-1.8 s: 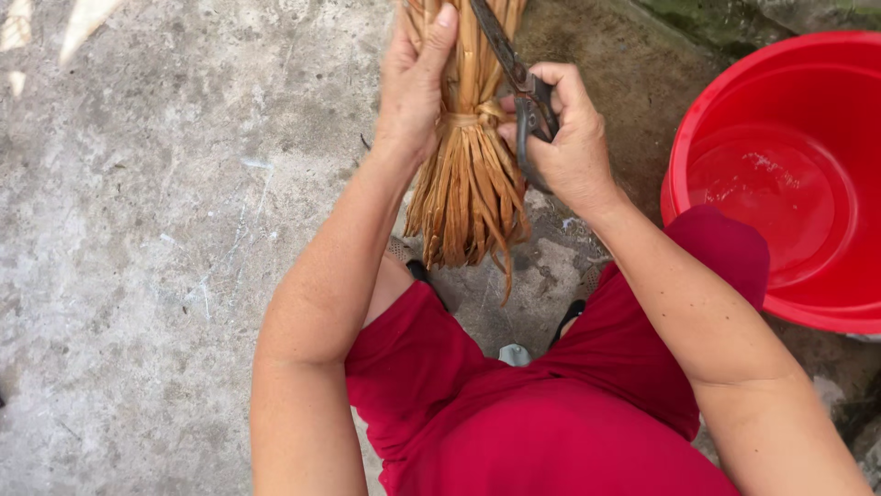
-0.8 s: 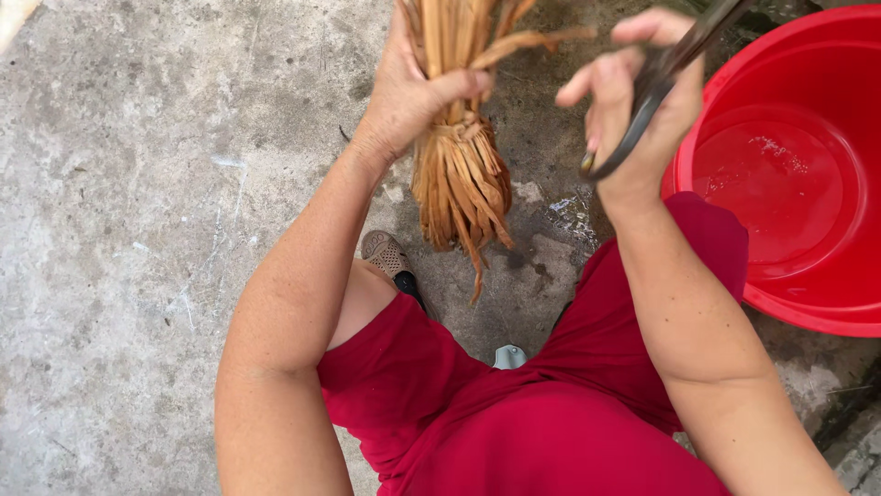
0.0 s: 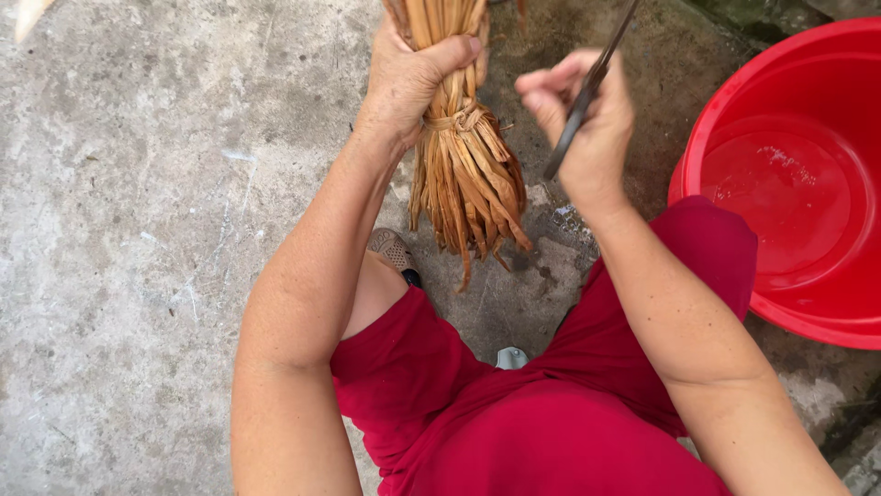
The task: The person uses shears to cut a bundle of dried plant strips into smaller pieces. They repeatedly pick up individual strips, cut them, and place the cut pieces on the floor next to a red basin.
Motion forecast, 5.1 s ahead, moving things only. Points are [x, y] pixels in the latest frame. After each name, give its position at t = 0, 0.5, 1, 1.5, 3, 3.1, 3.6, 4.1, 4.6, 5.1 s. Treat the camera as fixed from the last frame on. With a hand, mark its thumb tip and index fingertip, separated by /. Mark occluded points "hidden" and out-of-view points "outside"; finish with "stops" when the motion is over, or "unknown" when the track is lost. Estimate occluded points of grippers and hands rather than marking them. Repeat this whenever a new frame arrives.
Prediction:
dark metal shears: [589, 85] [524, 122] [530, 103] [521, 84] [536, 98] [550, 92] [508, 99] [503, 130] [511, 97] [524, 77]
bundle of dried plant strips: [457, 110] [465, 119] [461, 113] [469, 110] [448, 103] [457, 104] [464, 115] [436, 95] [459, 102] [477, 100]
left hand: [478, 53]/[463, 17] [488, 61]/[474, 25] [478, 39]/outside [489, 39]/outside [425, 6]/[425, 3] [448, 23]/[442, 15] [470, 45]/[475, 31] [434, 13]/[423, 3] [468, 18]/outside [493, 26]/outside
right hand: [525, 85]/[549, 72] [484, 133]/[514, 107] [492, 126]/[516, 99] [493, 115]/[512, 81] [490, 134]/[515, 105] [487, 127]/[526, 94] [499, 120]/[520, 76] [493, 152]/[495, 144] [477, 122]/[515, 94] [520, 88]/[535, 78]

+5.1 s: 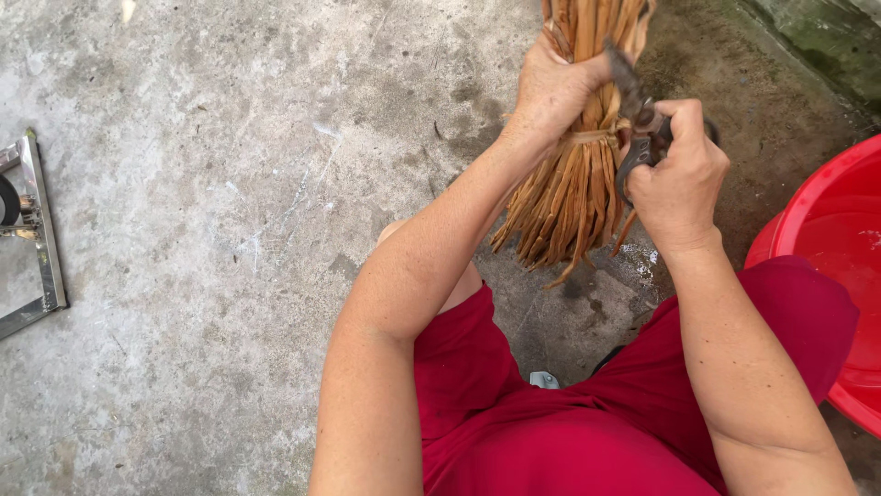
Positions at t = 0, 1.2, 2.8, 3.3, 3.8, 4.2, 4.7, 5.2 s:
dark metal shears: [644, 118] [690, 132] [734, 147] [746, 170] [742, 184] [744, 213] [748, 183] [745, 187]
bundle of dried plant strips: [585, 131] [565, 135] hidden [288, 176] [440, 184] stops
left hand: [622, 65]/[605, 33] [607, 64]/[598, 59] unknown
right hand: [636, 128]/[656, 121] [642, 117]/[653, 117] [742, 103]/[729, 121] [754, 134]/[756, 150] [756, 150]/[754, 168] [766, 173]/[763, 170] [730, 178]/[731, 174] [725, 182]/[727, 175]

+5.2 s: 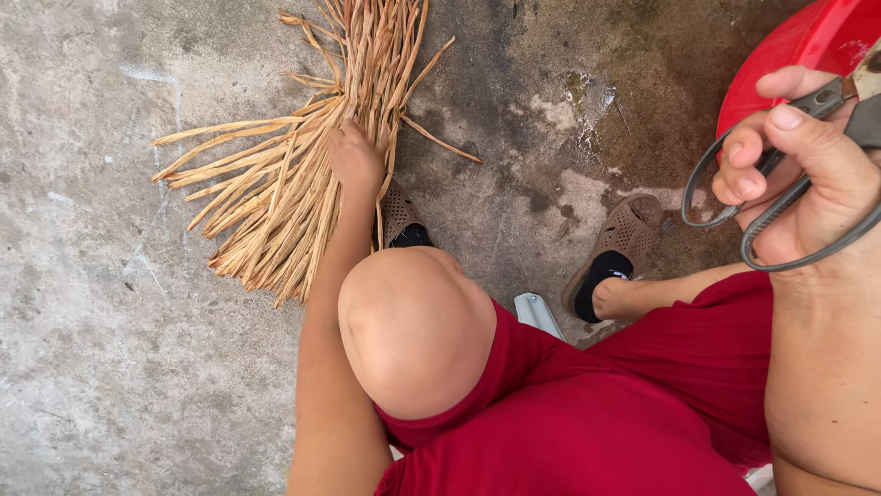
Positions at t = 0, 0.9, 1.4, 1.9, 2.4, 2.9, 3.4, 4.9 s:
dark metal shears: [815, 131] [788, 204] [726, 135] [744, 81] [745, 74] [733, 76] [732, 81] [734, 115]
single dried plant strip: hidden [311, 213] [490, 108] [551, 90] [552, 86] [525, 94] [526, 104] [564, 125]
single dried plant strip: hidden [443, 137] [552, 168] [580, 139] [574, 140] [592, 111] [588, 114] [637, 84]
left hand: [387, 126]/[359, 126] [355, 183]/[382, 170] [529, 143]/[498, 115] [588, 109]/[559, 63] [581, 104]/[553, 58] [573, 125]/[539, 110] [565, 116]/[530, 109] [623, 115]/[641, 59]
right hand: [783, 125]/[783, 108] [728, 171]/[734, 103] [650, 222]/[714, 85] [675, 149]/[713, 80] [676, 140]/[716, 76] [676, 132]/[695, 100] [675, 133]/[707, 96] [670, 152]/[737, 94]

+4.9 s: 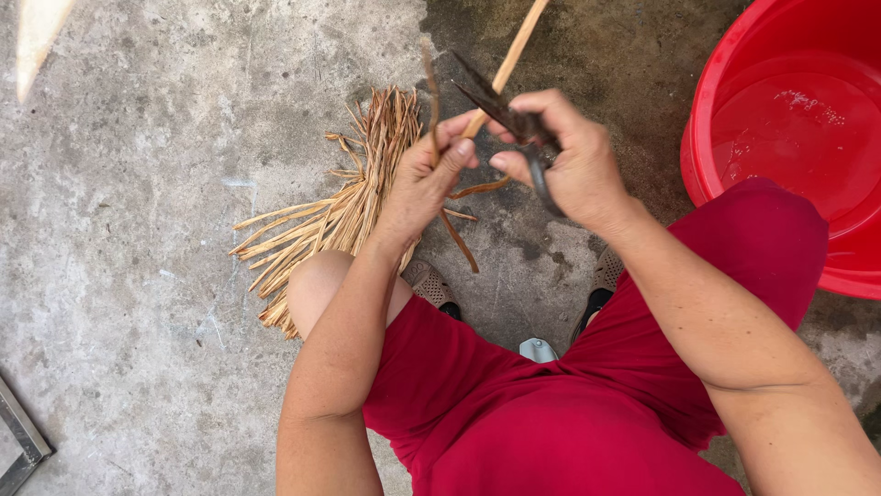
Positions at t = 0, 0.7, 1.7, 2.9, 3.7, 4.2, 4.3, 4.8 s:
dark metal shears: [520, 127] [570, 91] [585, 93] [502, 273] [562, 95] [535, 128] [515, 144] [505, 157]
single dried plant strip: [436, 154] [405, 155] [519, 122] [368, 153] [507, 185] [506, 195] [496, 189] [494, 191]
single dried plant strip: [476, 124] [459, 127] [551, 81] [379, 158] [485, 130] [438, 145] [424, 148] [421, 148]
left hand: [467, 142]/[480, 111] [441, 152]/[456, 127] [508, 152]/[487, 121] [297, 72]/[313, 51] [516, 152]/[514, 134] [476, 148]/[473, 136] [461, 146]/[458, 136] [457, 144]/[455, 140]
right hand: [494, 157]/[512, 114] [532, 125]/[547, 101] [529, 92]/[560, 61] [503, 298]/[488, 273] [515, 128]/[544, 85] [496, 179]/[522, 109] [488, 199]/[510, 123] [477, 208]/[498, 143]

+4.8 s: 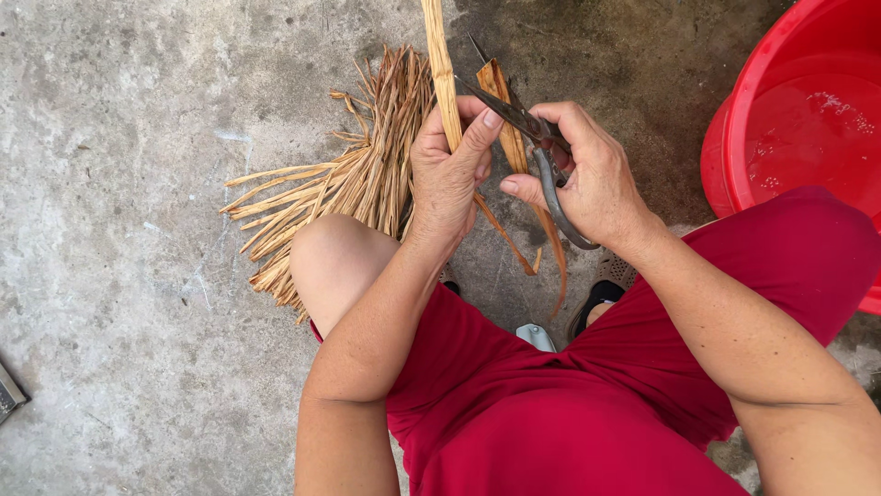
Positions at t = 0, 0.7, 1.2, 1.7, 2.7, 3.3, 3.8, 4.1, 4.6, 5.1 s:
dark metal shears: [540, 135] [530, 139] [551, 123] [647, 74] [642, 80] [551, 118] [546, 123] [550, 116] [522, 135] [523, 137]
single dried plant strip: [523, 172] [521, 183] [526, 191] [574, 138] [585, 65] [530, 112] [491, 145] [466, 177] [475, 194] [479, 195]
single dried plant strip: [449, 117] [444, 121] [458, 125] [549, 128] [558, 133] [513, 178] [514, 182] [500, 169] [497, 158] [501, 155]
left hand: [490, 116]/[487, 111] [482, 114]/[480, 111] [500, 122]/[497, 117] [540, 166]/[553, 185] [555, 175]/[549, 175] [522, 134]/[524, 101] [518, 139]/[515, 124] [488, 125]/[475, 112] [471, 119]/[466, 120] [476, 120]/[474, 120]
right hand: [503, 189]/[534, 119] [501, 186]/[521, 132] [514, 164]/[533, 125] [600, 80]/[607, 54] [582, 94]/[603, 45] [517, 153]/[539, 109] [515, 159]/[539, 103] [508, 176]/[540, 92] [490, 202]/[516, 116] [487, 202]/[519, 118]

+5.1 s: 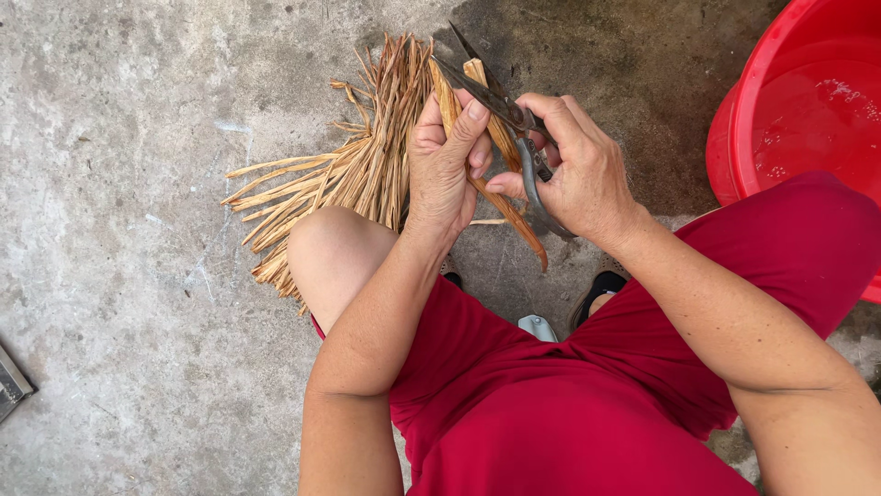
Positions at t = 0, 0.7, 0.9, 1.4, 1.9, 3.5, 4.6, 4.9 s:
dark metal shears: [523, 123] [527, 124] [554, 105] [545, 117] [588, 96] [654, 115] [612, 109] [613, 106]
single dried plant strip: [479, 183] [473, 178] [472, 171] [538, 179] [570, 204] [599, 170] stops
single dried plant strip: [501, 142] [500, 138] [496, 130] [465, 140] [541, 101] [656, 85] stops
left hand: [476, 105]/[473, 106] [468, 100]/[471, 93] [470, 97]/[473, 83] [577, 174]/[559, 152] [616, 247]/[611, 164] [389, 101]/[386, 110] [400, 176]/[390, 179] [384, 154]/[377, 141]
right hand: [487, 190]/[520, 103] [499, 161]/[514, 120] [517, 134]/[528, 101] [531, 132]/[522, 140] [569, 112]/[570, 94] [625, 127]/[636, 98] [609, 142]/[617, 92] [610, 143]/[621, 97]

